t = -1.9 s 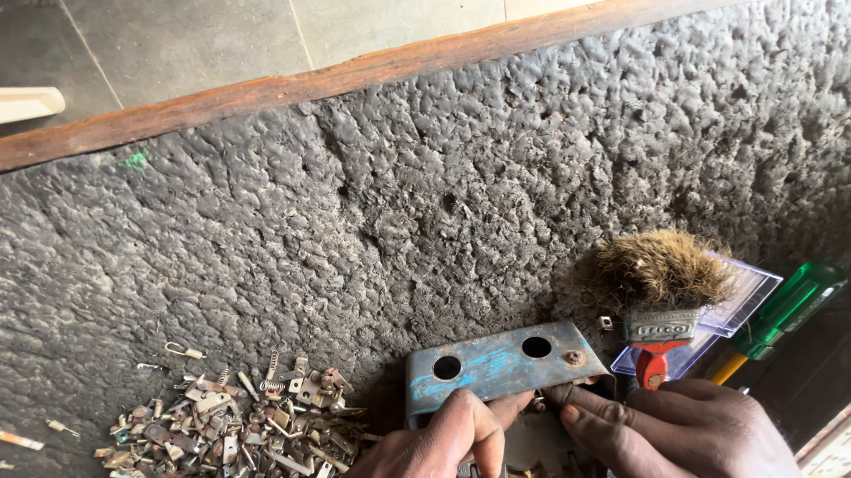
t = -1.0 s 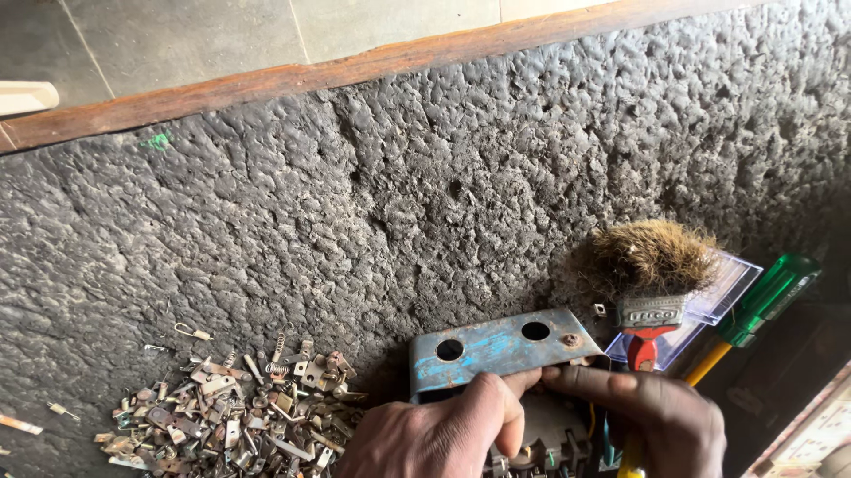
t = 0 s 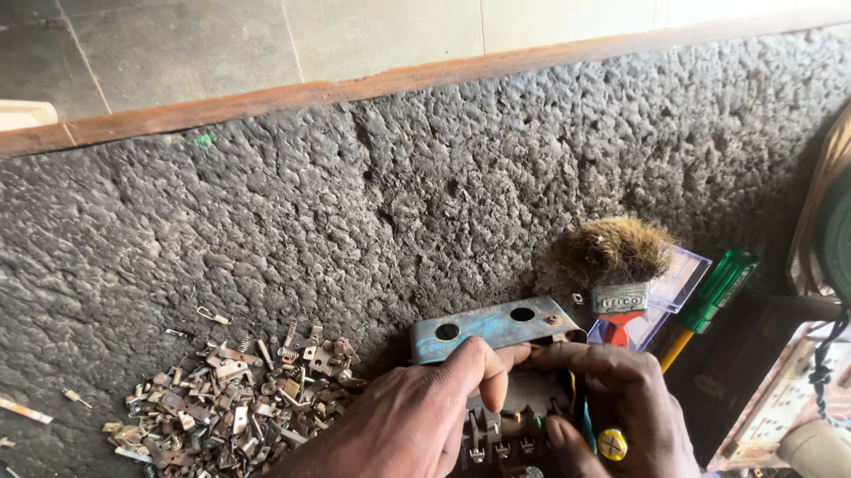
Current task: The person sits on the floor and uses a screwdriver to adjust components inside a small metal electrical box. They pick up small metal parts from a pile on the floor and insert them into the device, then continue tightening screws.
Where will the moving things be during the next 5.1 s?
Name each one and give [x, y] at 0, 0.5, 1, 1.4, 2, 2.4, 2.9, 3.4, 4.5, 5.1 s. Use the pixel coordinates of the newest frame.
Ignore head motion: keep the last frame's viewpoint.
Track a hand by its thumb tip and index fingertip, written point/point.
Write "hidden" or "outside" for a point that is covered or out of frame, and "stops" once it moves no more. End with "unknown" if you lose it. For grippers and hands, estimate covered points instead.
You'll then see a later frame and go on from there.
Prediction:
metal electrical box: [508, 405] [505, 434] outside outside [500, 386] [503, 385] [506, 463] [476, 413] outside outside
small yellow screwdriver: [612, 443] [659, 442] outside outside outside [530, 456] [580, 440] stops
long screwdriver with green handle and yellow shaft: [687, 332] [687, 332] [687, 332] [687, 332] [687, 332] [687, 332] [687, 332] [686, 387] outside outside
left hand: [465, 422]/[474, 396] outside/[490, 399] outside/[484, 393] outside/[475, 387] [490, 438]/[507, 340] [502, 437]/[504, 336] [502, 444]/[502, 334] [468, 427]/[491, 334] outside/[505, 348] outside/[507, 350]
right hand: [555, 413]/[581, 355] [637, 443]/[654, 398] outside outside [497, 327]/[530, 304] [525, 294]/[554, 254] [665, 402]/[712, 377] [697, 363]/[814, 322] outside outside

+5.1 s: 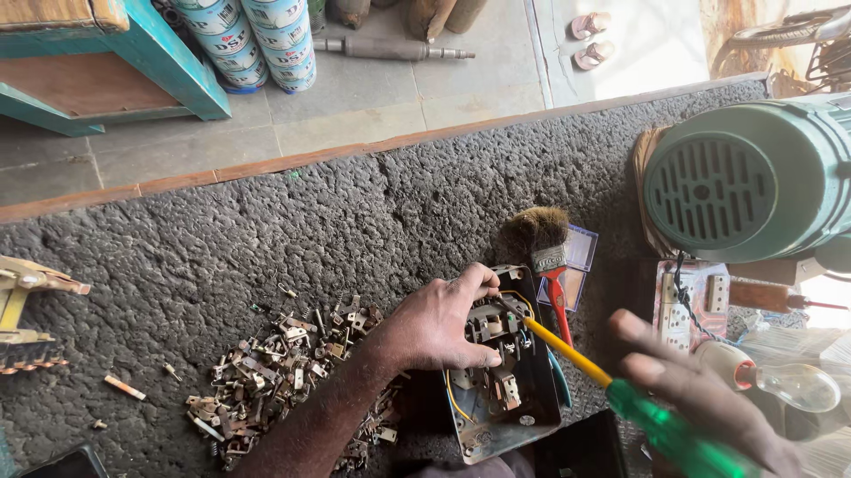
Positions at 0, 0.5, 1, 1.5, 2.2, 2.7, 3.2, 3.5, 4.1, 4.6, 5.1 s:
metal electrical box: [503, 369] [505, 374] [463, 309] [523, 367] [494, 362] stops
long screwdriver with green handle and yellow shaft: [609, 384] [602, 355] [628, 368] [633, 341] [645, 343] [624, 355] [640, 372] [649, 362] [674, 367] [651, 361] [657, 366]
left hand: [489, 365]/[487, 283] [490, 361]/[486, 280] [463, 351]/[462, 281] [495, 357]/[503, 271] [492, 364]/[508, 262] [494, 379]/[516, 279] [492, 379]/[512, 251] [494, 386]/[510, 251] [499, 393]/[518, 259] stops
right hand: [664, 419]/[646, 363] [637, 434]/[638, 385] [619, 431]/[638, 397] [654, 374]/[648, 345] [668, 350]/[647, 311] [712, 418]/[658, 362] [707, 442]/[648, 387] [676, 391]/[645, 340] [698, 385]/[693, 340] [681, 393]/[642, 357] [710, 410]/[674, 365]

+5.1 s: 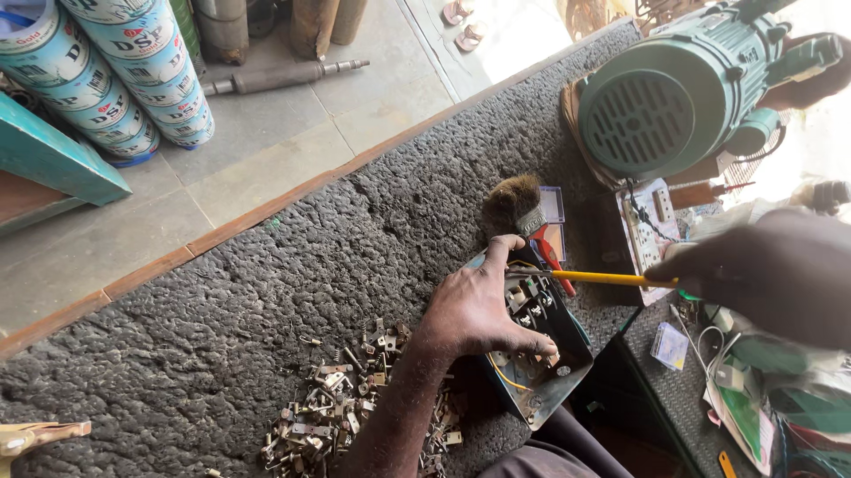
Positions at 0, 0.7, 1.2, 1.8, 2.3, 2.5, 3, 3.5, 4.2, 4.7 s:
long screwdriver with green handle and yellow shaft: [658, 281] [659, 276] [657, 282] [657, 277] [640, 275] [655, 279] [643, 279] [631, 274] [606, 265] [692, 309]
left hand: [551, 352]/[512, 238] [549, 351]/[510, 239] [553, 351]/[516, 242] [551, 348]/[514, 239] [549, 351]/[514, 245] [549, 350]/[512, 241] [550, 349]/[512, 239] [547, 344]/[512, 239] [531, 351]/[514, 241] [505, 322]/[496, 286]
right hand: [708, 300]/[666, 277] [691, 281]/[661, 266] [693, 281]/[662, 267] [677, 272]/[646, 268] [710, 295]/[664, 270] [687, 301]/[649, 254] [671, 295]/[641, 273] [690, 301]/[646, 264] [686, 295]/[636, 246] [715, 339]/[716, 310]

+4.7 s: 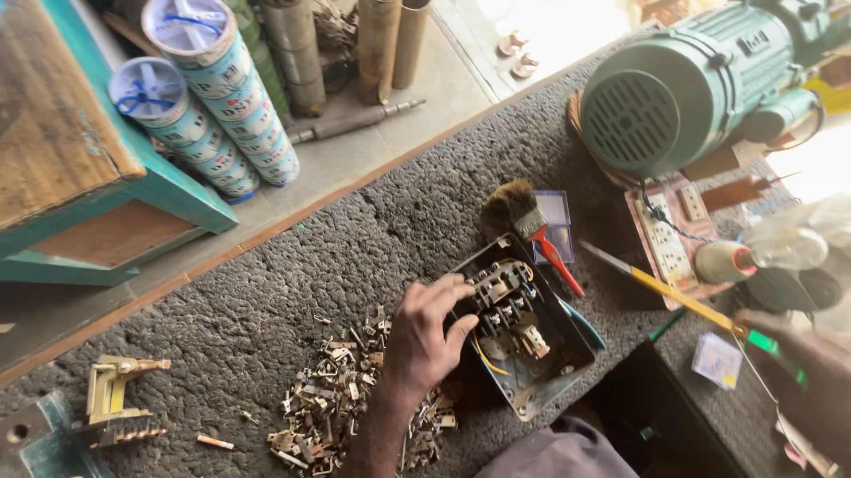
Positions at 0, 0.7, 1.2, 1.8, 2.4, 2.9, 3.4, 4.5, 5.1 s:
metal electrical box: [519, 327] [519, 321] [514, 317] [516, 323] [515, 321] [520, 324] [520, 327] [500, 323] [501, 320]
long screwdriver with green handle and yellow shaft: [705, 312] [625, 313] [618, 311] [613, 301] [610, 290] [621, 287] [587, 277] stops
blue-handled pliers: [580, 320] [580, 320] [580, 320] [580, 320] [580, 320] [580, 320] [573, 311] [559, 371] [619, 355]
left hand: [482, 319]/[472, 284] [479, 315]/[461, 294] [479, 306]/[465, 289] [498, 364]/[482, 338] [533, 334]/[531, 337] [525, 340]/[541, 334] [511, 342]/[545, 333] [522, 327]/[532, 322] [512, 324]/[527, 327]
right hand: [733, 345]/[728, 311] [621, 358]/[638, 329] [617, 355]/[633, 326] [614, 348]/[632, 324] [615, 344]/[630, 317] [609, 345]/[641, 314] [580, 339]/[583, 318] [565, 421]/[570, 365] [607, 411]/[629, 357]

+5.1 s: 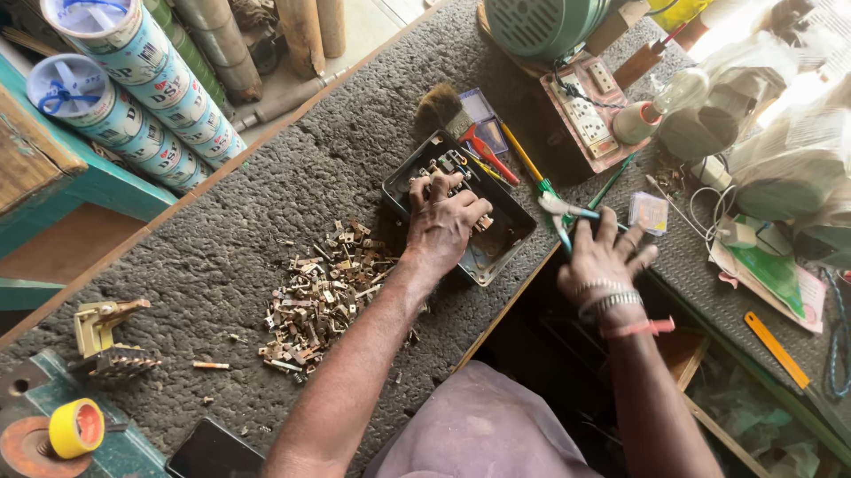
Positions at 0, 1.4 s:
metal electrical box: [460, 208] [456, 189]
blue-handled pliers: [569, 216] [532, 136]
left hand: [471, 210]/[484, 209] [453, 200]/[478, 190]
right hand: [572, 271]/[582, 222] [485, 221]/[481, 211]

